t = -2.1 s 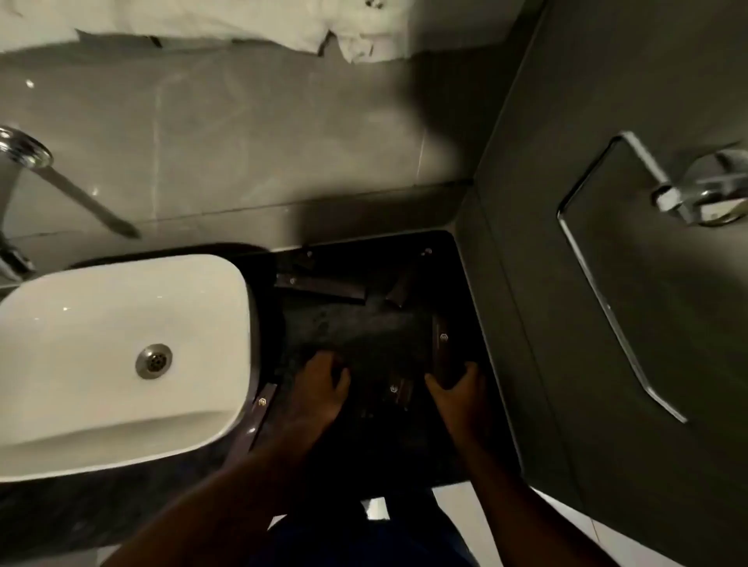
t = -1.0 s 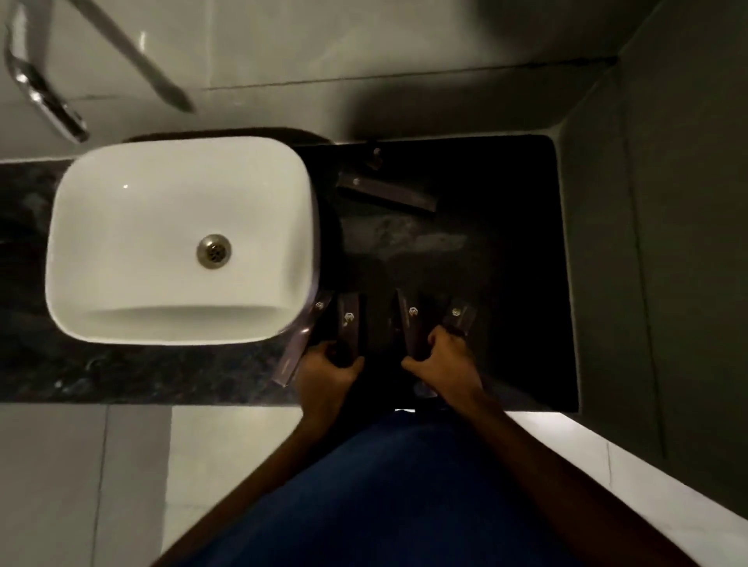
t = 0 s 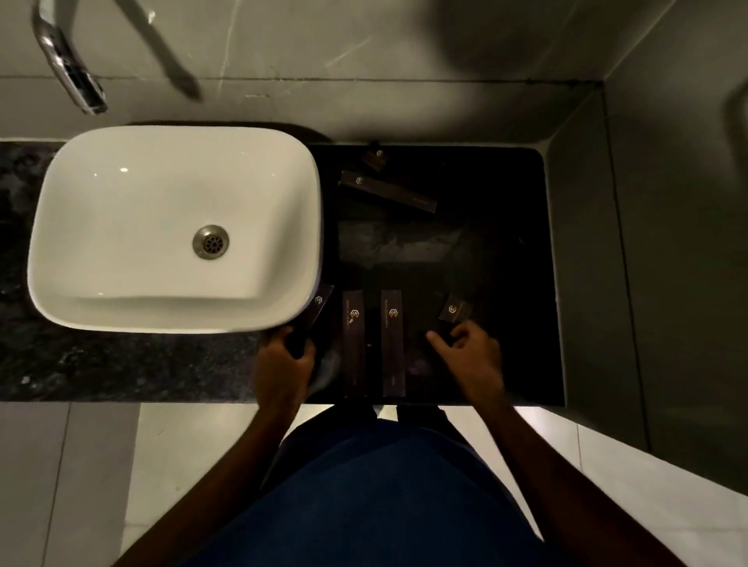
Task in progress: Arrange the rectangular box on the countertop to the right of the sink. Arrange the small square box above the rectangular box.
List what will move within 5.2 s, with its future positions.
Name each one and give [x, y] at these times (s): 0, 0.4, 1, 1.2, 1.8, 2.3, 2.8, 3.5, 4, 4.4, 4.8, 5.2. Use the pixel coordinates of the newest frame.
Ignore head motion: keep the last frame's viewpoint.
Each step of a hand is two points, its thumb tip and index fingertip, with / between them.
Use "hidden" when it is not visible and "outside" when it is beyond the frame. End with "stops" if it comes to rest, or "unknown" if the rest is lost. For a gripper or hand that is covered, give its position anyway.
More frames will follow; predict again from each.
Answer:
long slim brown box: [306, 321] [307, 321] [309, 335] [382, 309] [480, 327] [476, 329] [472, 335] stops
long slim brown box: [388, 192] [388, 192] [386, 176] [489, 233] [515, 337] [505, 327] [507, 331] [499, 331] stops
small square brown box: [455, 312] [455, 312] [455, 312] [455, 312] [455, 312] [455, 312] [455, 312] hidden hidden [371, 249] [368, 249] [366, 245]
small square brown box: [375, 158] [375, 158] [375, 158] [375, 158] [375, 158] [375, 158] [375, 158] [375, 158] [379, 156] [394, 245] stops
left hand: [310, 340]/[291, 331] [315, 358]/[286, 333] [307, 381]/[294, 363] [392, 351]/[378, 338] [495, 362]/[477, 359] [487, 353]/[474, 351] [462, 337]/[442, 323] [412, 254]/[413, 241] [376, 251]/[364, 228] [364, 246]/[364, 235] [363, 249]/[362, 236] [359, 259]/[362, 225]
right hand: [428, 337]/[449, 340] [442, 247]/[448, 246] [393, 205]/[402, 187] [477, 264]/[493, 251] [499, 355]/[513, 348] [495, 337]/[504, 330] [504, 319]/[519, 315] [446, 182]/[449, 173] [370, 174]/[384, 146] [401, 264]/[398, 235] [399, 268]/[397, 237] [404, 262]/[415, 212]

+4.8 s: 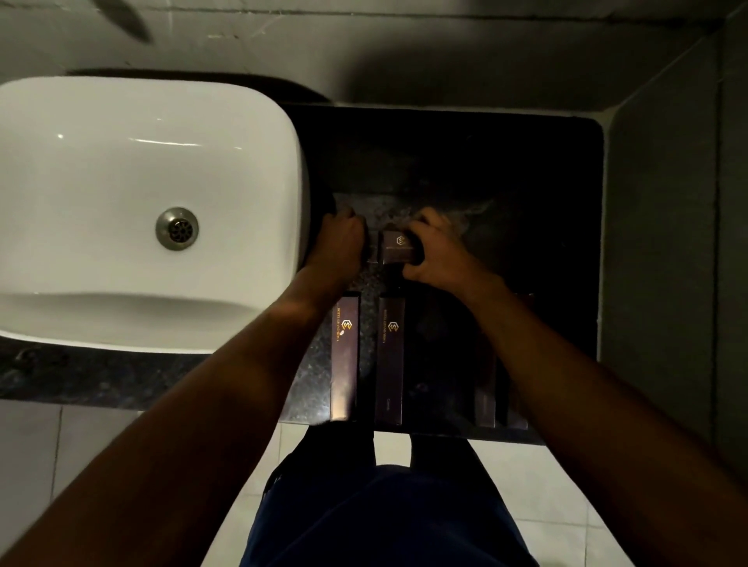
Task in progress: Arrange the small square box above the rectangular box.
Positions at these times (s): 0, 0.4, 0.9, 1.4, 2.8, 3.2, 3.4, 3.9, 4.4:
long brown rectangular box: [390, 359] [390, 359] [396, 358] [406, 364] stops
long slim brown box: [486, 376] [486, 376] [486, 376] [486, 376] [486, 376] [486, 376] [486, 376] [486, 376] [493, 355]
long slim brown box: [519, 392] [519, 392] [519, 392] [519, 392] [519, 392] [519, 392] [519, 392] [519, 392] [530, 360]
small dark bottle: hidden hidden hidden hidden [513, 246] [509, 254] [501, 254] [505, 264] [505, 264]
small dark bottle: [563, 245] [563, 245] [563, 245] [563, 245] [540, 256] [541, 259] [539, 260] [528, 265] [528, 265]
left hand: [361, 247]/[360, 229] [352, 264]/[358, 221] [367, 349]/[339, 323] [358, 282]/[354, 240] [511, 257]/[509, 232] [497, 265]/[507, 239] [486, 262]/[496, 248] [473, 292]/[464, 257] [505, 343]/[479, 308]
right hand: [404, 272]/[404, 232] [410, 269]/[428, 204] [379, 352]/[413, 322] [395, 281]/[412, 239] [517, 267]/[530, 248] [520, 271]/[527, 248] [518, 270]/[525, 248] [531, 325]/[557, 298] [511, 361]/[530, 342]

